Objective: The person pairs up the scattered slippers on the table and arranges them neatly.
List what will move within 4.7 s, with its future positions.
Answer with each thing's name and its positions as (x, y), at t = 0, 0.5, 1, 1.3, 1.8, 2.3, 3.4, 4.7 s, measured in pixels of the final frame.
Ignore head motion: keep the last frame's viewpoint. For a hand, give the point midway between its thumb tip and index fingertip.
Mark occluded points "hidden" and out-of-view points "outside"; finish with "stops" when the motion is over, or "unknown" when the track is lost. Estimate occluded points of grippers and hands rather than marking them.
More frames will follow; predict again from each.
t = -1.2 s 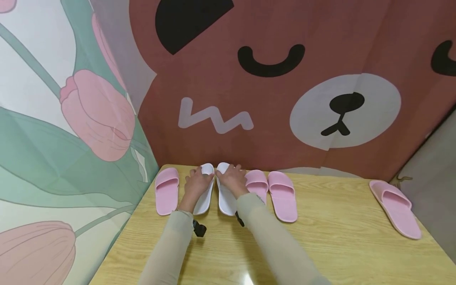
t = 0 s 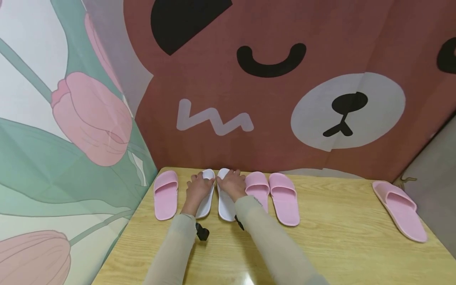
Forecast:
left hand: (208, 176) (209, 176) (208, 177) (208, 177) (207, 176) (203, 174) (188, 175) (179, 179)
right hand: (227, 176) (226, 176) (225, 178) (225, 177) (226, 175) (228, 173) (237, 170) (254, 174)

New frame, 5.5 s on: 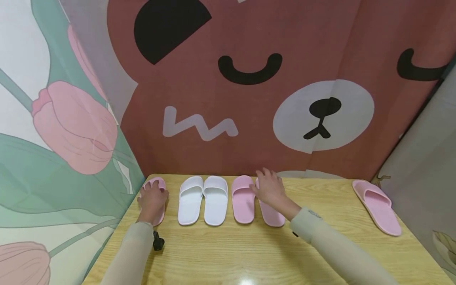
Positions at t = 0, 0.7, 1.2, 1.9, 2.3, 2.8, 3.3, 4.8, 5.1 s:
right hand: (256, 178) (276, 180) (286, 179) (305, 180) (316, 182) (326, 183) (338, 186) (363, 188) (366, 188)

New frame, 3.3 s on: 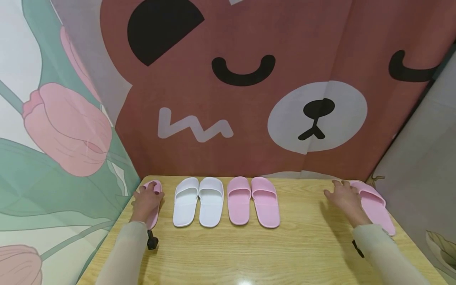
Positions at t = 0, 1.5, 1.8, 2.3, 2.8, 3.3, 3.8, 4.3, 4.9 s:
right hand: (333, 187) (357, 188) (361, 188) (361, 186) (360, 187) (362, 187) (361, 187) (360, 186) (357, 186)

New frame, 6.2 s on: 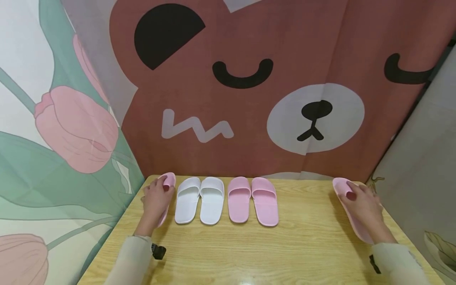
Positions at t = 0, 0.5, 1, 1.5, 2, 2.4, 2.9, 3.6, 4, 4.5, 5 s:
pink slipper: (161, 200) (166, 200) (170, 199) (174, 198) (179, 197) (183, 197) (188, 198) (193, 198) (196, 198) (200, 198) (205, 198)
pink slipper: (355, 211) (350, 210) (347, 210) (342, 210) (339, 210) (336, 209) (334, 208) (330, 208) (328, 208) (326, 208) (324, 208)
left hand: (170, 182) (174, 181) (179, 180) (183, 180) (188, 178) (193, 178) (198, 178) (202, 179) (205, 178) (211, 179) (214, 179)
right hand: (347, 187) (343, 188) (339, 187) (334, 188) (332, 187) (329, 186) (327, 186) (324, 186) unknown

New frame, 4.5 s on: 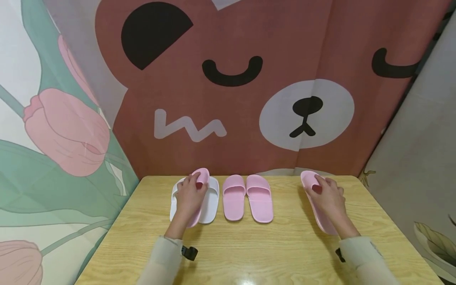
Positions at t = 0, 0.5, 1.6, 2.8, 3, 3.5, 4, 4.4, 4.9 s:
pink slipper: (195, 198) (199, 198) (209, 199) (222, 198) (224, 199) (228, 199) (232, 199) (234, 200) (239, 199)
pink slipper: (319, 203) (318, 203) (313, 203) (311, 202) (310, 202) (309, 203) stops
left hand: (205, 178) (208, 178) (218, 179) (232, 179) (234, 179) (238, 180) (241, 180) (244, 180) (249, 180)
right hand: (314, 181) (312, 182) (308, 182) (305, 182) (305, 182) stops

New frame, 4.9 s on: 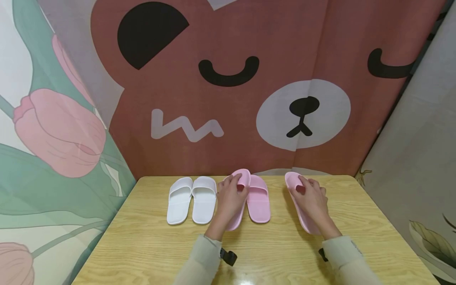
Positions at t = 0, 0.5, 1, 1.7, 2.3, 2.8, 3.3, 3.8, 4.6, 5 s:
pink slipper: (236, 199) (240, 200) (245, 200) (253, 199) (261, 198) (265, 196) (268, 197) (273, 197) (278, 196) (281, 196)
left hand: (246, 180) (251, 181) (256, 182) (265, 181) (271, 179) (275, 177) (278, 178) (281, 178) (286, 177) (290, 177)

